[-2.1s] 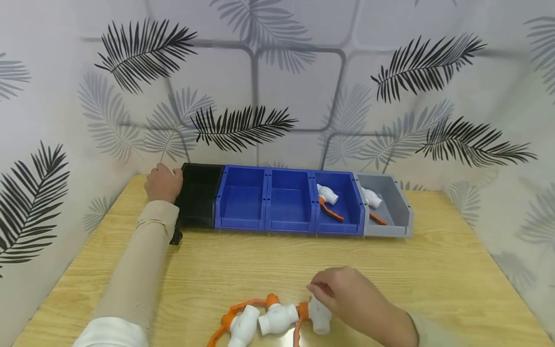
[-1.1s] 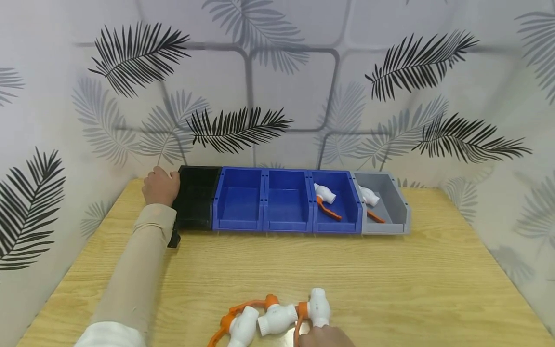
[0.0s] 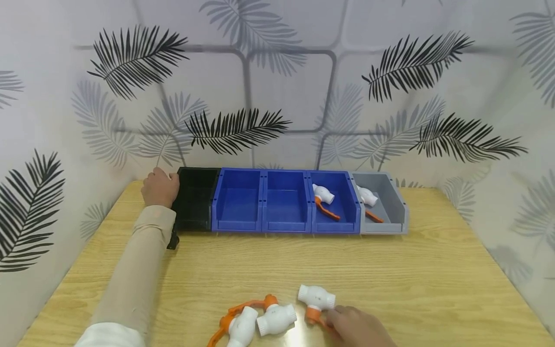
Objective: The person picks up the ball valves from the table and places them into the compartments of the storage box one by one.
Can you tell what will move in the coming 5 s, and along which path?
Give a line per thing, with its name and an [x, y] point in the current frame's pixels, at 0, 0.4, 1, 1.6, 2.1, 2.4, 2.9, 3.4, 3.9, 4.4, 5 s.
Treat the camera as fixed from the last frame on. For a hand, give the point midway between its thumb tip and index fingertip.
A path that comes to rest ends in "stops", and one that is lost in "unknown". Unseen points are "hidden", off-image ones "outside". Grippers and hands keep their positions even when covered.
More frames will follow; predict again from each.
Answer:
white ball valve with orange handle: [316, 303] [315, 298] [312, 292] [310, 276] [307, 255] [305, 245] [301, 235] [297, 226] [295, 217] [288, 206] [281, 196]
right hand: [329, 319] [329, 319] [322, 310] [318, 295] [313, 274] [311, 264] [307, 254] [301, 243] [297, 233] [291, 223] [283, 212]

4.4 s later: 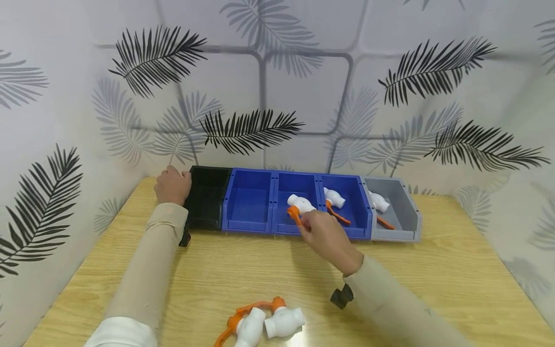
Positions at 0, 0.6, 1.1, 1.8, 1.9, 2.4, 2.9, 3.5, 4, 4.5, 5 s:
white ball valve with orange handle: [299, 208] [291, 198] [289, 197] [288, 199] stops
right hand: [301, 225] [293, 214] [290, 211] [291, 211] [291, 212] [291, 213] [292, 214] [290, 212] [316, 194] [363, 183] [397, 182]

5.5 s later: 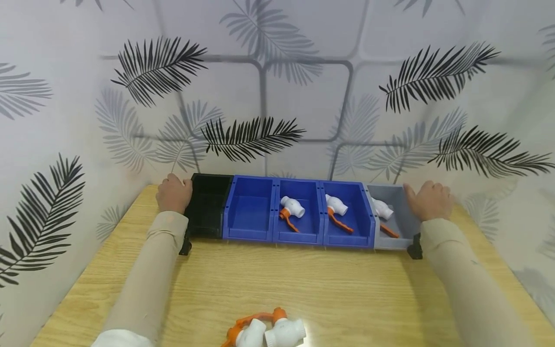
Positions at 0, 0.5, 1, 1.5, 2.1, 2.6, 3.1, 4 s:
left hand: [190, 183] [191, 183] [193, 182] [201, 194] [216, 304] [228, 330] stops

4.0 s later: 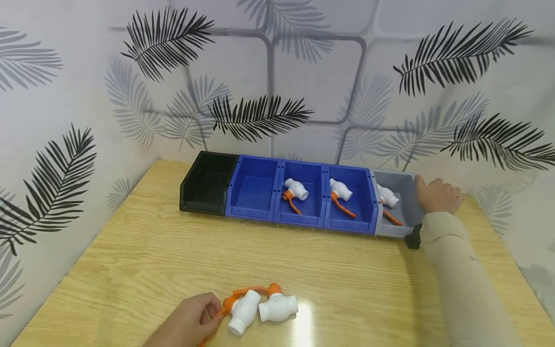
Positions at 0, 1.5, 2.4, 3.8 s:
white ball valve with orange handle: [239, 310] [231, 225] [258, 173] [263, 185]
left hand: [228, 306] [218, 233] [246, 182] [260, 186]

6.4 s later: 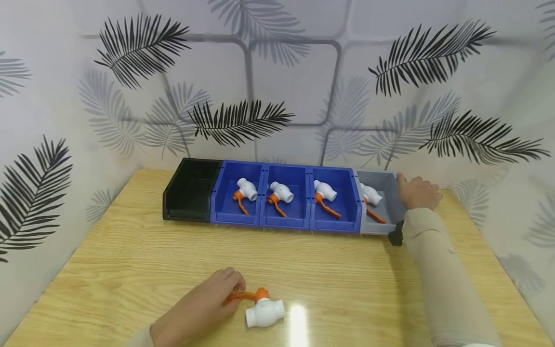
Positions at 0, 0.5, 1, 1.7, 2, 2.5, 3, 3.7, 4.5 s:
white ball valve with orange handle: [264, 308] [265, 309] [266, 309] [266, 310] [267, 309] [266, 302] [249, 278] [217, 232] [196, 186]
left hand: [246, 286] [250, 288] [252, 293] [251, 296] [253, 295] [252, 293] [236, 275] [206, 238] [193, 199]

